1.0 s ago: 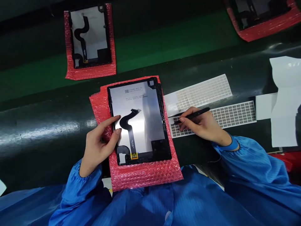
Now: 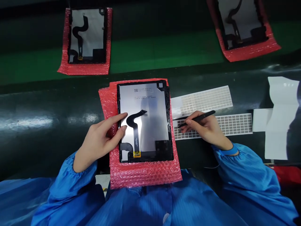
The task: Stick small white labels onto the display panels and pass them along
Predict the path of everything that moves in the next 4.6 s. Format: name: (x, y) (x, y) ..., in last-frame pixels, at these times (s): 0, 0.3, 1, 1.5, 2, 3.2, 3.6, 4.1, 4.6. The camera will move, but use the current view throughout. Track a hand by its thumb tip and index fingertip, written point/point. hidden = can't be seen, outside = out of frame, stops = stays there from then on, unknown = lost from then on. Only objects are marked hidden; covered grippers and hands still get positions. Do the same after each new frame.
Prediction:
black tweezers: (198, 117) (217, 110) (165, 84) (210, 84) (194, 94) (196, 97) (213, 90) (213, 102) (209, 101)
small white label: hidden (190, 122) (142, 103) (183, 106) (169, 112) (171, 113) (172, 114) (171, 114) (170, 114)
left hand: (125, 128)/(126, 115) (122, 128)/(125, 117) (157, 140)/(165, 126) (168, 140)/(174, 133) (177, 144)/(174, 117) (177, 144)/(173, 115) (177, 143)/(174, 115) (178, 144)/(172, 113) (174, 145)/(169, 121)
right hand: (184, 120)/(186, 122) (203, 111)/(204, 115) (149, 87)/(154, 91) (196, 87)/(200, 90) (182, 96)/(184, 101) (185, 98)/(185, 103) (202, 90)/(199, 94) (197, 103)/(200, 105) (193, 103)/(197, 104)

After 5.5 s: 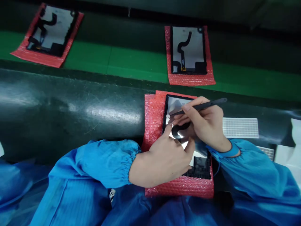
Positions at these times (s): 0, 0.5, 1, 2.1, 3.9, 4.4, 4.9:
black tweezers: (199, 107) (206, 107) (212, 109) (266, 122) hidden hidden outside
display panel on red bubble wrap: (189, 50) (189, 50) (189, 50) (189, 50) (161, 32) (160, 20) (186, 65)
small white label: (168, 116) (178, 116) (183, 118) hidden hidden hidden hidden
left hand: (188, 163)/(189, 135) (195, 156)/(198, 135) (197, 162)/(200, 135) (218, 176)/(202, 152) (184, 33)/(168, 30) (188, 2)/(172, 12) (265, 129)/(276, 58)
right hand: (181, 104)/(184, 109) (190, 105)/(191, 111) (196, 106)/(197, 112) (248, 114)/(241, 119) unknown

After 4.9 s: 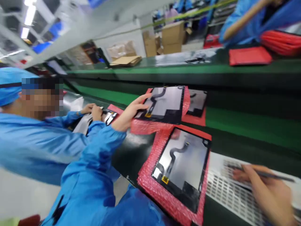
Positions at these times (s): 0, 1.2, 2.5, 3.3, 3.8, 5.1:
black tweezers: (261, 173) (244, 193) (247, 178) (219, 153) (221, 153) (247, 169)
display panel on red bubble wrap: (162, 104) (177, 158) stops
small white label: hidden hidden (215, 179) (195, 161) (196, 161) (198, 162)
left hand: (150, 108)/(152, 95) (161, 153)/(164, 142) (172, 159)/(176, 152) (194, 184)/(196, 164) (194, 184)/(197, 164) (193, 186)/(200, 167)
right hand: (243, 169)/(245, 173) (225, 182)/(228, 187) (232, 169)/(233, 177) (208, 148)/(209, 155) (208, 149)/(210, 155) (229, 163)/(235, 169)

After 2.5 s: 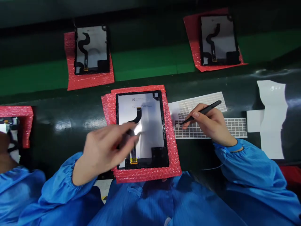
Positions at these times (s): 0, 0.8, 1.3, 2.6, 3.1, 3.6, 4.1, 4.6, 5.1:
black tweezers: (202, 112) (178, 100) (179, 100) (199, 101) (198, 103) (197, 103) (185, 90) (130, 98) (129, 98)
small white label: (178, 125) (160, 119) (160, 119) (162, 118) (162, 118) (162, 118) hidden hidden hidden
small white label: hidden hidden hidden hidden hidden hidden (157, 112) (117, 114) (116, 114)
left hand: (135, 137)/(136, 126) (164, 143)/(161, 123) (164, 143)/(161, 123) (164, 145)/(165, 124) (165, 158)/(165, 131) (165, 157)/(165, 130) (162, 157)/(164, 131) (146, 146)/(144, 121) (144, 144)/(145, 122)
right hand: (191, 112)/(191, 116) (167, 102)/(170, 107) (167, 102)/(171, 107) (186, 103)/(190, 105) (184, 105)/(190, 106) (184, 105)/(189, 106) (167, 94)/(173, 98) (118, 100)/(125, 103) (118, 99)/(124, 102)

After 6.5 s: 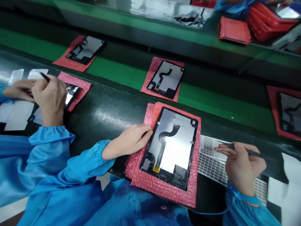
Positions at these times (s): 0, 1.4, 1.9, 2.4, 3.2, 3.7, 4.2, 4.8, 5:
black tweezers: (245, 151) (238, 150) (241, 153) (239, 152) (228, 149) (223, 151) (228, 150) (193, 123) (184, 120)
display panel on red bubble wrap: (170, 148) (223, 84) stops
display panel on red bubble wrap: (166, 79) hidden (149, 74) (150, 64) (163, 143) hidden hidden (174, 142) (174, 142)
small white label: hidden hidden hidden hidden hidden hidden hidden (167, 123) (161, 120)
right hand: (233, 142)/(235, 145) (225, 141)/(222, 143) (229, 144)/(224, 144) (231, 144)/(225, 146) (215, 143)/(216, 147) (209, 146)/(212, 150) (218, 146)/(217, 149) (181, 117)/(184, 122) (172, 115)/(175, 120)

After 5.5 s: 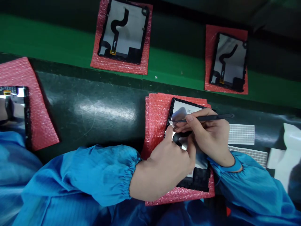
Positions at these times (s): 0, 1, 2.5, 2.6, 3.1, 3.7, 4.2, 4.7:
black tweezers: (204, 119) (204, 117) (225, 156) (224, 156) (257, 155) (244, 134) (244, 134) (255, 136)
small white label: hidden hidden hidden hidden (223, 159) (212, 142) (212, 142) (209, 141)
left hand: (186, 158)/(188, 137) (186, 169)/(186, 139) (204, 191)/(205, 170) (204, 191)/(205, 170) (210, 186)/(205, 168) (209, 168)/(211, 147) (209, 167)/(211, 144) (208, 166)/(209, 141)
right hand: (185, 114)/(187, 119) (190, 113)/(189, 118) (209, 155)/(211, 155) (209, 155)/(210, 155) (242, 151)/(237, 152) (232, 133)/(226, 135) (233, 133)/(227, 135) (244, 133)/(238, 134)

